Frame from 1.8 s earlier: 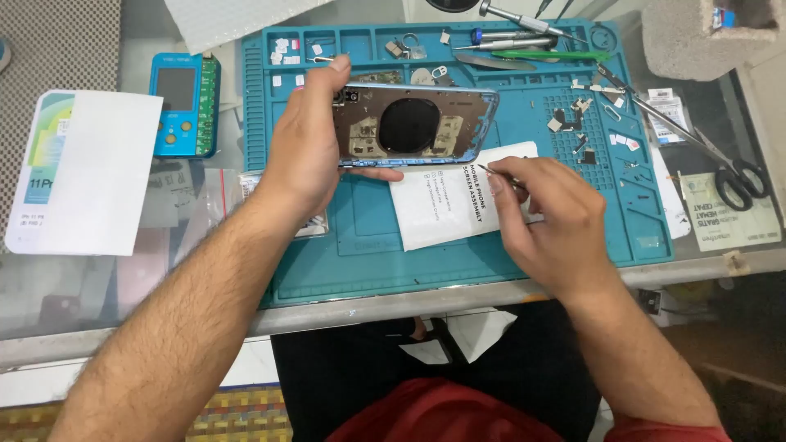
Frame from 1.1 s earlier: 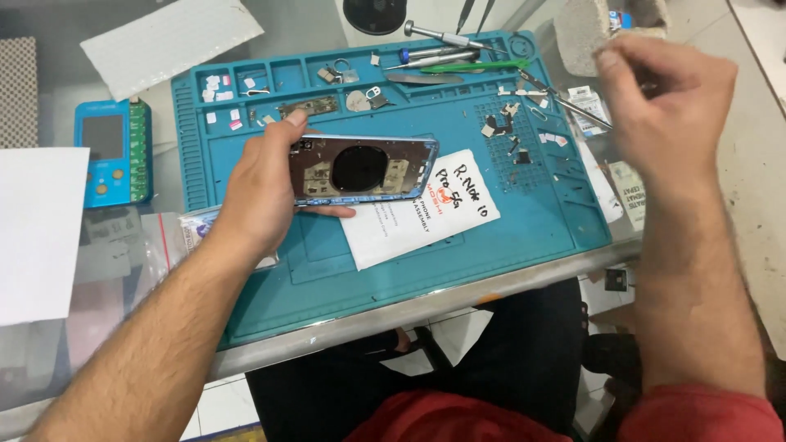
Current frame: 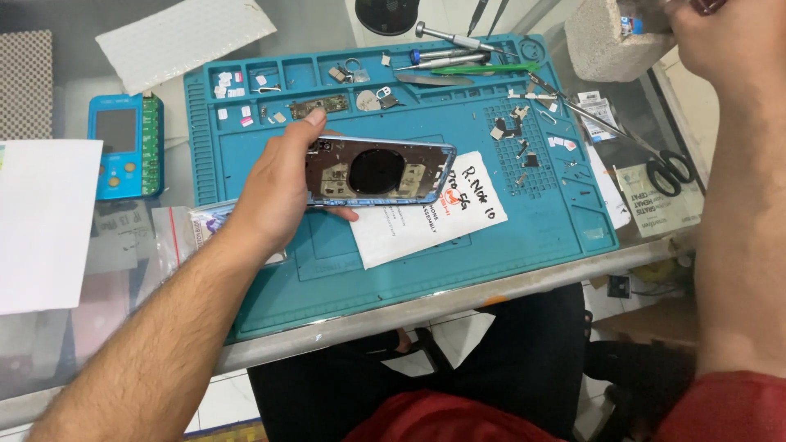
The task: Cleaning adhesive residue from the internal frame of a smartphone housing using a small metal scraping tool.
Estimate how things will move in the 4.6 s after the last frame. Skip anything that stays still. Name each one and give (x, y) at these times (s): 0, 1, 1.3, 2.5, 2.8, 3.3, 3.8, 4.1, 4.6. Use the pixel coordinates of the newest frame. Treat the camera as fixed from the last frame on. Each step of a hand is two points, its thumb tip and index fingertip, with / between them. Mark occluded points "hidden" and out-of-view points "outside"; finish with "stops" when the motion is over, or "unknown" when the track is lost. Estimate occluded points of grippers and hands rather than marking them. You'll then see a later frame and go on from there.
small metal scraping tool: (705, 5) (535, 183) (536, 194) (554, 163) (543, 156) (487, 191) (483, 191) (476, 192) (484, 190)
left hand: (317, 112)/(359, 170) (329, 120)/(379, 153) (333, 120)/(386, 163) (339, 119)/(385, 167) (340, 123)/(391, 171) (357, 176)/(364, 141) (363, 175)/(359, 138) stops
right hand: outside/(710, 19) (513, 185)/(504, 168) (513, 200)/(498, 183) (526, 177)/(515, 158) (540, 173)/(529, 142) (499, 185)/(475, 187) (491, 187)/(461, 192) (481, 182)/(459, 185) (497, 196)/(456, 191)

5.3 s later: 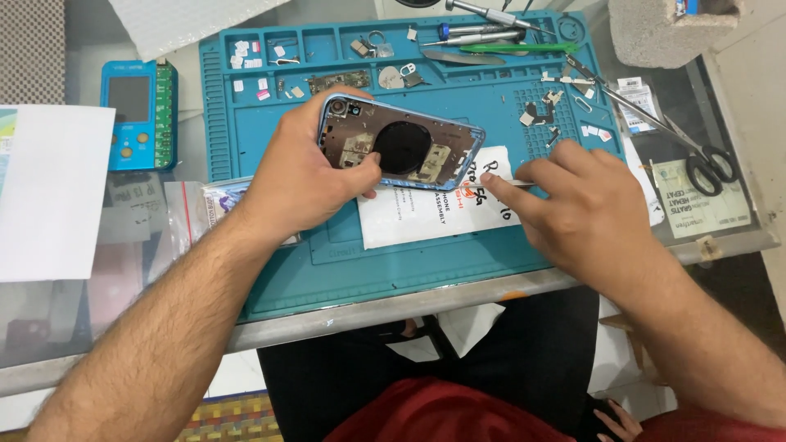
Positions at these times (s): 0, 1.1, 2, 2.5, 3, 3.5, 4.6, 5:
blue smartphone housing: (400, 144) (398, 141) (393, 130) (394, 133) stops
small metal scraping tool: (517, 183) (480, 187) (480, 181) (481, 181) (492, 186) (494, 186) (500, 181) (498, 180)
right hand: (533, 181)/(487, 180) (508, 185)/(479, 183) (484, 188)/(490, 185) (489, 184)/(488, 177) (499, 181)/(472, 182) (490, 183)/(467, 183) (490, 179)/(475, 181) (502, 184)/(469, 179)

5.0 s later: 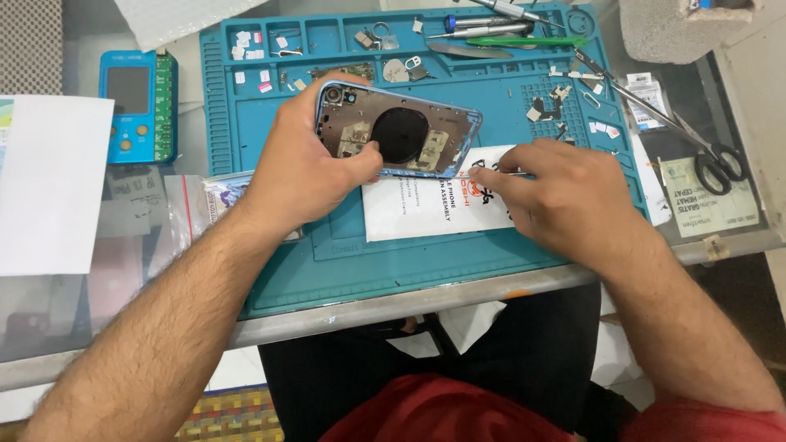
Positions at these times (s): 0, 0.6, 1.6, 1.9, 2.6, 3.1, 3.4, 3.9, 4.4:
blue smartphone housing: (398, 131) (395, 128) (396, 120) (397, 117) (401, 118) (405, 119) (408, 119) (414, 118) (423, 117)
small metal scraping tool: (504, 176) (489, 175) (474, 168) (481, 163) (485, 160) (483, 159) (484, 156) (492, 156) (508, 159)
left hand: (377, 150)/(376, 99) (376, 147)/(372, 102) (376, 140)/(367, 89) (377, 138)/(365, 92) (381, 136)/(367, 91) (387, 133)/(372, 92) (387, 133)/(374, 88) (381, 134)/(389, 108) (386, 137)/(395, 120)
right hand: (507, 180)/(473, 175) (499, 179)/(470, 176) (483, 167)/(487, 172) (488, 167)/(488, 159) (490, 159)/(496, 160) (492, 163)/(491, 164) (493, 162)/(492, 161) (493, 160)/(495, 157) (495, 161)/(507, 150)

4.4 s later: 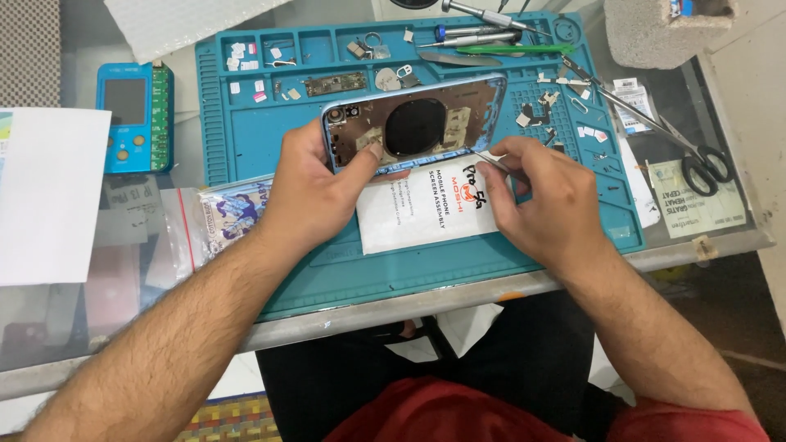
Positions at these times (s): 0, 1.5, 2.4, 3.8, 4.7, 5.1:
left hand: (377, 145)/(386, 128) (380, 151)/(389, 146) stops
right hand: (485, 167)/(496, 156) (492, 151)/(487, 156) (488, 163)/(489, 160) (484, 162)/(484, 163) (487, 165)/(489, 160) (485, 163)/(481, 162)

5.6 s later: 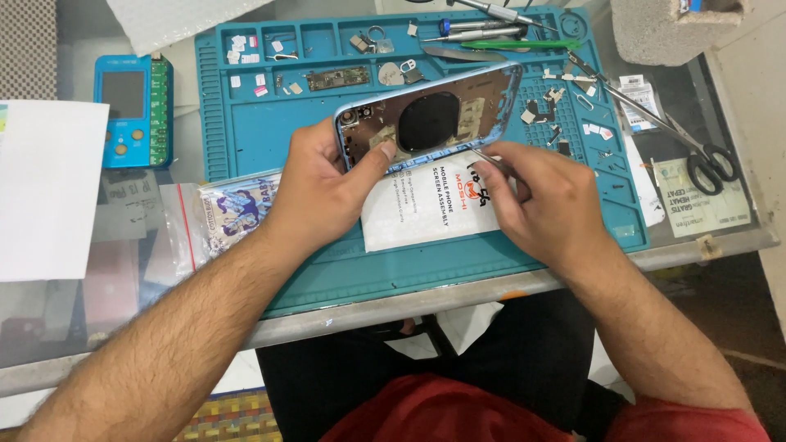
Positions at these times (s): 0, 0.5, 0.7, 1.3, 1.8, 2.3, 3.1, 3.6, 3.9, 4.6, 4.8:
small metal scraping tool: (499, 165) (502, 165) (489, 151) (503, 166) (503, 167) (502, 165) (485, 153) (500, 166) (499, 166) (487, 163) (495, 169)

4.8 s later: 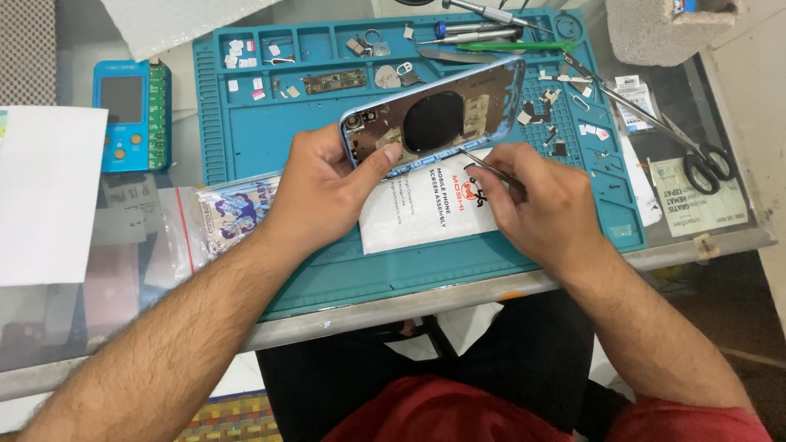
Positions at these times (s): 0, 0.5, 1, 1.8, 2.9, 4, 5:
small metal scraping tool: (493, 171) (480, 165) (492, 171) (488, 170) (467, 169) (467, 172) (475, 176)
right hand: (482, 165)/(489, 161) (483, 161)/(477, 165) (482, 170)/(489, 157) (481, 164)/(479, 162) (474, 168)/(468, 168) (472, 171)/(466, 172) (468, 182)/(472, 165)

